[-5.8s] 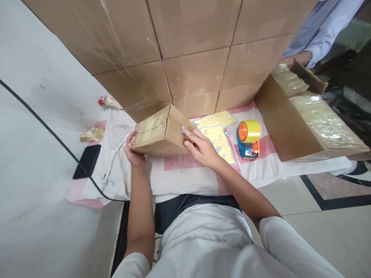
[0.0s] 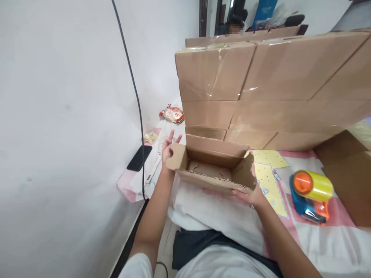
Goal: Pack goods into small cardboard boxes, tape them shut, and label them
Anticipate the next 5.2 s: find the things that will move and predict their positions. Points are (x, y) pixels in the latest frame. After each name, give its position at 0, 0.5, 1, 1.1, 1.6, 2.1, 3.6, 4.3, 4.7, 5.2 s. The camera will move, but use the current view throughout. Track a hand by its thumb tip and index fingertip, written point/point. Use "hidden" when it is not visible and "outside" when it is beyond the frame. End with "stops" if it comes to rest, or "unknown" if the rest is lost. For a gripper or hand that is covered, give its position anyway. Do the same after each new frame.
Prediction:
small cardboard box with notched flaps: (213, 166) (213, 162) (213, 159) (212, 161) (210, 174) (217, 174) (224, 174) stops
red and clear snack bag: (173, 115) (165, 117) (153, 119) (150, 120) (214, 156) (219, 166) hidden hidden hidden hidden
orange and blue tape dispenser with yellow roll: (311, 195) (311, 195) (311, 195) (311, 195) (311, 195) (311, 195) (311, 195) (311, 195) (311, 195) (304, 192)

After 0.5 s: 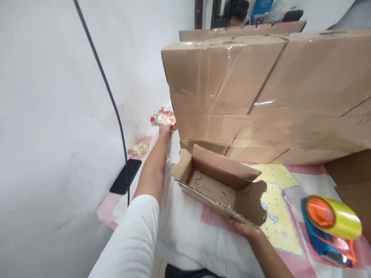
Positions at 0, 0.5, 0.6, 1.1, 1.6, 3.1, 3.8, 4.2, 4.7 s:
small cardboard box with notched flaps: (215, 193) (214, 186) (214, 192) (212, 216) (223, 223) (234, 228) (231, 228) stops
red and clear snack bag: (154, 132) (136, 140) (131, 143) (217, 190) (223, 198) hidden hidden hidden hidden

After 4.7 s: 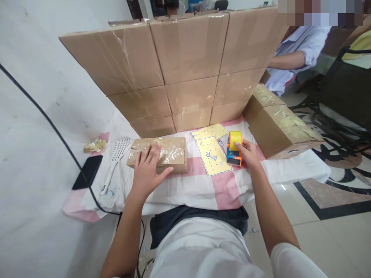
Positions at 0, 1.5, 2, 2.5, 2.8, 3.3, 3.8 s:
orange and blue tape dispenser with yellow roll: (235, 148) (216, 156) (215, 155) (218, 154) (215, 160) (216, 164) (216, 174)
strip of clear tape: hidden (217, 181) (215, 180) (212, 181) (209, 181) (208, 186) (209, 192)
left hand: (171, 168)/(165, 147) (221, 178)/(222, 181) (219, 173)/(218, 177) (217, 178)/(214, 183) (216, 179)/(214, 180) (213, 182)/(213, 185) (214, 193)/(217, 194)
right hand: (234, 143)/(233, 142) (206, 155)/(206, 151) (206, 150)/(208, 147) (214, 137)/(214, 138) (218, 148)/(217, 146) (220, 153)/(212, 157) (225, 157)/(217, 167)

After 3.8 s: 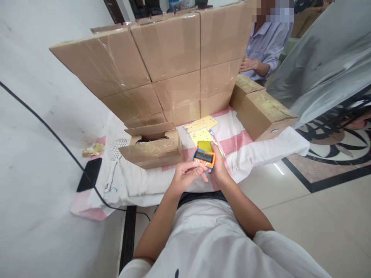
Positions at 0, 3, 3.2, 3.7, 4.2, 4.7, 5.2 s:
orange and blue tape dispenser with yellow roll: (204, 154) (218, 146) (231, 133) stops
strip of clear tape: (200, 170) (193, 177) (185, 172) (178, 169) (180, 169) (171, 133) (156, 130)
left hand: (203, 168)/(208, 171) (196, 174)/(199, 177) (185, 170)/(188, 169) (181, 169)/(180, 165) (184, 173)/(169, 150) (164, 153)/(161, 145) (164, 153)/(159, 138)
right hand: (211, 139)/(206, 150) (224, 139)/(219, 139) (230, 130)/(233, 123) (243, 129)/(245, 131) (175, 169)/(180, 174) (170, 133)/(184, 136) (154, 126)/(164, 129)

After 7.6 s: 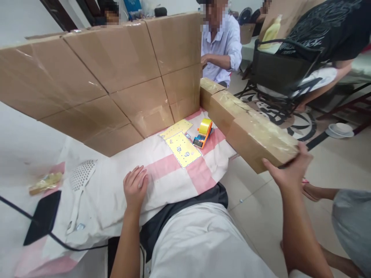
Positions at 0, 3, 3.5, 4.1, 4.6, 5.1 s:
small cardboard box with notched flaps: (264, 144) (225, 115) stops
small cardboard box with old tape on flaps: hidden (60, 137) (84, 160) (130, 205) (140, 178) (142, 178)
yellow snack carton: hidden (65, 157) (84, 163) (114, 173) (53, 167) (137, 174)
left hand: (145, 178)/(147, 172) (60, 135)/(58, 137) unknown

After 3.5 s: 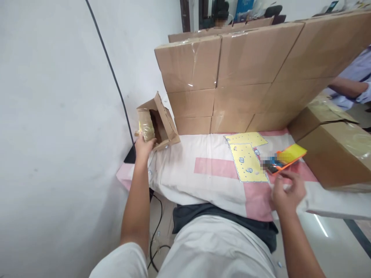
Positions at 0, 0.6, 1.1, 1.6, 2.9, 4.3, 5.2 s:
small cardboard box with old tape on flaps: (171, 131) (194, 185) (206, 167) (206, 169) (208, 170) (210, 165) (208, 165)
yellow snack carton: (168, 132) (188, 152) (172, 130) (205, 163) stops
right hand: (278, 177)/(279, 175) (212, 181)/(205, 143) (226, 179)/(225, 143) (221, 170)/(225, 143) (228, 166)/(234, 170) (236, 169)/(225, 166) (233, 163)/(227, 149)

